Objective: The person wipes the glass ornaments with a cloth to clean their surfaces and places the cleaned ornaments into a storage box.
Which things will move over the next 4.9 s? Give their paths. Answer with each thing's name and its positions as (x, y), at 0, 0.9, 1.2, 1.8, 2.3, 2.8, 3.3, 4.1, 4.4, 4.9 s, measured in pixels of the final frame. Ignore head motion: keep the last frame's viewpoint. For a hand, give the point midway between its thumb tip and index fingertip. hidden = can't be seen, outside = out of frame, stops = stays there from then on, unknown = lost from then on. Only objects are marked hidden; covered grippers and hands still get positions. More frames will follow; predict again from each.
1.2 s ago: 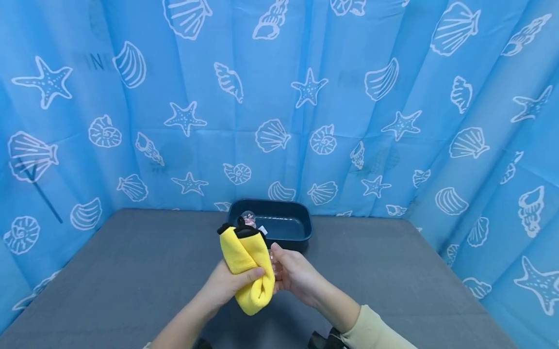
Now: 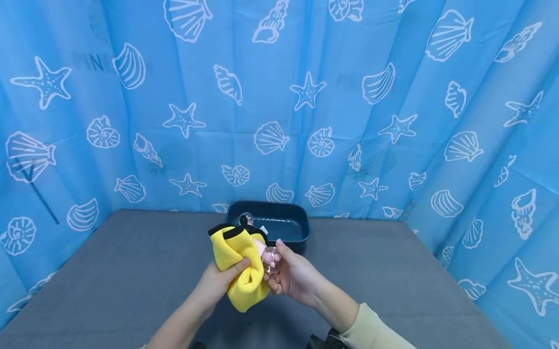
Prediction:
left hand: (252, 254) (260, 252) (250, 247) (258, 253) (250, 248) (256, 249) (246, 244) (259, 253) (262, 253) (254, 252)
right hand: (275, 250) (267, 257) (269, 256) (267, 262) (266, 259) (264, 265) (271, 259) (283, 251) stops

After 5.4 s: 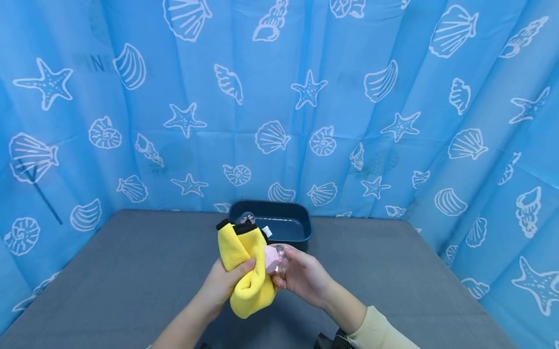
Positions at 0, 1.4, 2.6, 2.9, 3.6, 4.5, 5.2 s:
yellow cloth with black trim: (245, 269) (217, 263) (217, 263) (215, 261) (209, 256) (206, 253) (205, 252)
glass globe with pink base: (274, 259) (274, 216) (270, 222) stops
left hand: (258, 255) (224, 245) (224, 244) (222, 245) (215, 240) (210, 237) (209, 237)
right hand: (278, 248) (279, 209) (277, 214) (287, 209) (296, 215) (276, 240) (260, 265)

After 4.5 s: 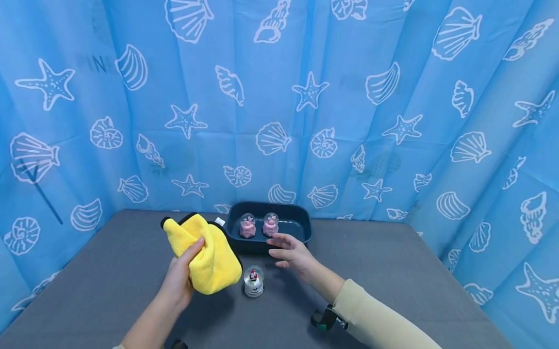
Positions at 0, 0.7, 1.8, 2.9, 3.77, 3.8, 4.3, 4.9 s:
yellow cloth with black trim: (205, 255) (204, 254) (203, 254) (232, 252) (229, 256) (230, 256) stops
glass globe with white base: (253, 282) (253, 282) (254, 281) (262, 256) (255, 263) stops
left hand: (209, 239) (208, 239) (206, 239) (244, 255) (237, 243) (238, 244) (243, 252) (238, 246)
right hand: (276, 242) (259, 267) (255, 283) (256, 257) (250, 264) (251, 265) (253, 266) (257, 265)

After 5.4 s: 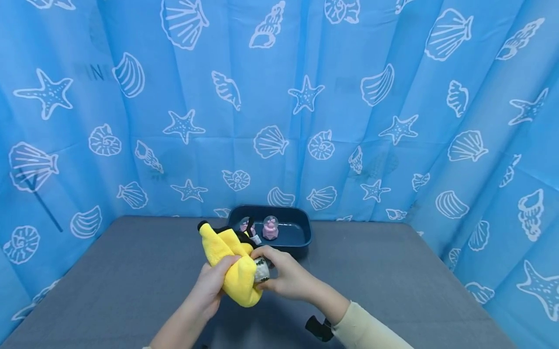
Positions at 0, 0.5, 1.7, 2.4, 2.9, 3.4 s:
glass globe with white base: (259, 270) (256, 264) (257, 279) (272, 270) stops
left hand: (242, 256) (234, 247) (240, 249) (251, 251) (241, 250) (247, 250)

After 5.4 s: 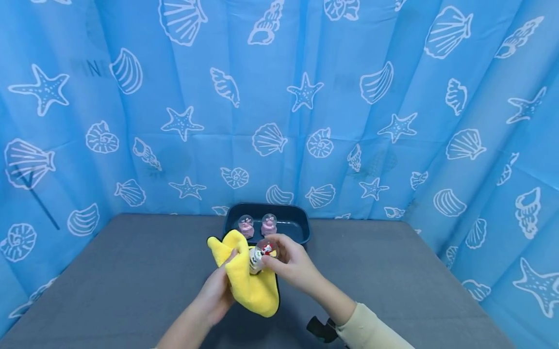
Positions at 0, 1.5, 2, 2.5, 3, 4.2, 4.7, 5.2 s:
right hand: (267, 250) (263, 259) (267, 258) (263, 269) (269, 268) (265, 260) (270, 263) (263, 261)

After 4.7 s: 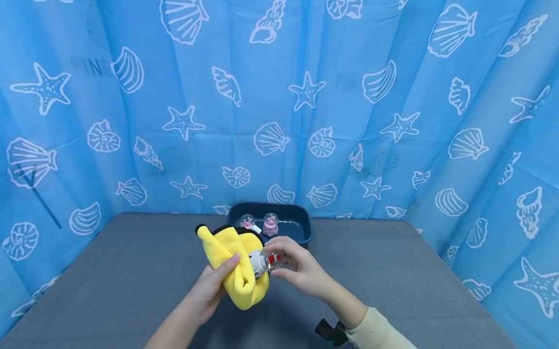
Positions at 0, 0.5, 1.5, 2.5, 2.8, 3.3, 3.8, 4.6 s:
yellow cloth with black trim: (236, 265) (243, 270) (246, 274) (241, 270) stops
glass globe with white base: (266, 262) (267, 264) (268, 265) (268, 262) (271, 264) (275, 265) (273, 264) (275, 253)
left hand: (246, 252) (256, 259) (255, 260) (251, 256) (257, 260) (258, 260) (256, 261) (228, 244)
right hand: (272, 262) (265, 261) (269, 268) (277, 249) (276, 251) (276, 253) (280, 251) (285, 239)

